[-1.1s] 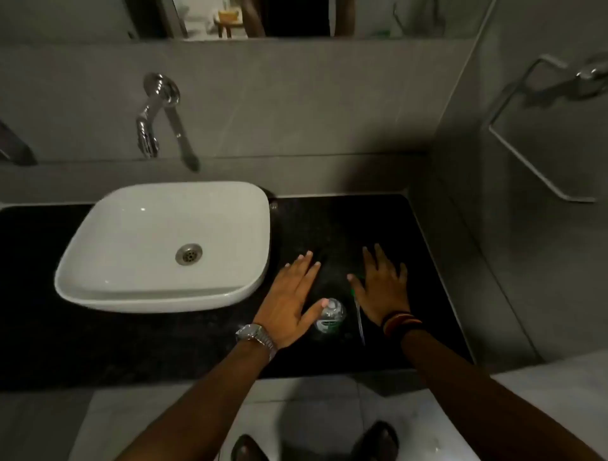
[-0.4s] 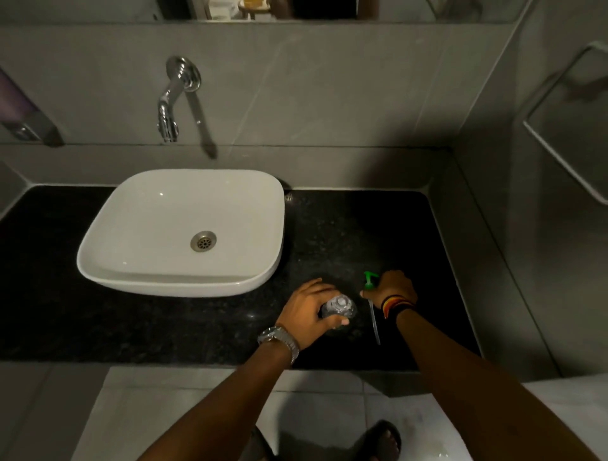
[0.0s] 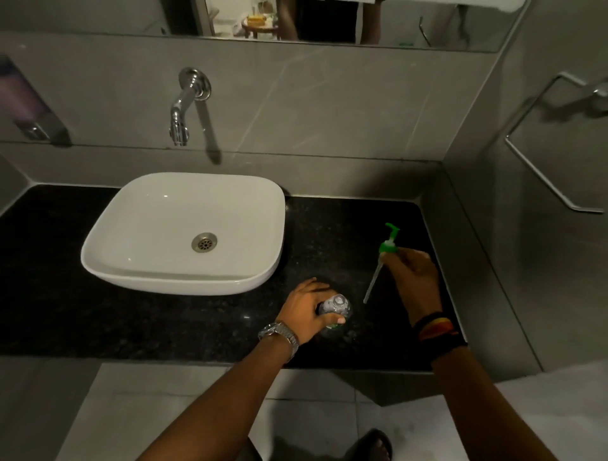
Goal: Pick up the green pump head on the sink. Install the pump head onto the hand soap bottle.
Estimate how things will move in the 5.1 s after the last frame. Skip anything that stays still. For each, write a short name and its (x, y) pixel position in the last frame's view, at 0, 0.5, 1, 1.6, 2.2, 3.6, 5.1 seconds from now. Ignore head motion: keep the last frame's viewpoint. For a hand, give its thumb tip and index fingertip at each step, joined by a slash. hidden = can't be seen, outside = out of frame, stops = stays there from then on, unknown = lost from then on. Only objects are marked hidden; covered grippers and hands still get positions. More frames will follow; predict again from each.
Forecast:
green pump head with tube: (387, 249) (363, 266) (338, 294) (341, 300) (340, 300) (338, 279) (339, 284)
left hand: (343, 319)/(336, 293) (343, 319)/(337, 292) (342, 318)/(340, 293) (341, 316)/(340, 294) (343, 314)/(339, 293) (335, 296)/(333, 279) (344, 302)/(333, 279)
right hand: (380, 254)/(381, 260) (361, 273)/(366, 264) (336, 304)/(340, 293) (329, 305)/(346, 300) (337, 311)/(337, 294) (328, 292)/(337, 278) (338, 279)/(342, 288)

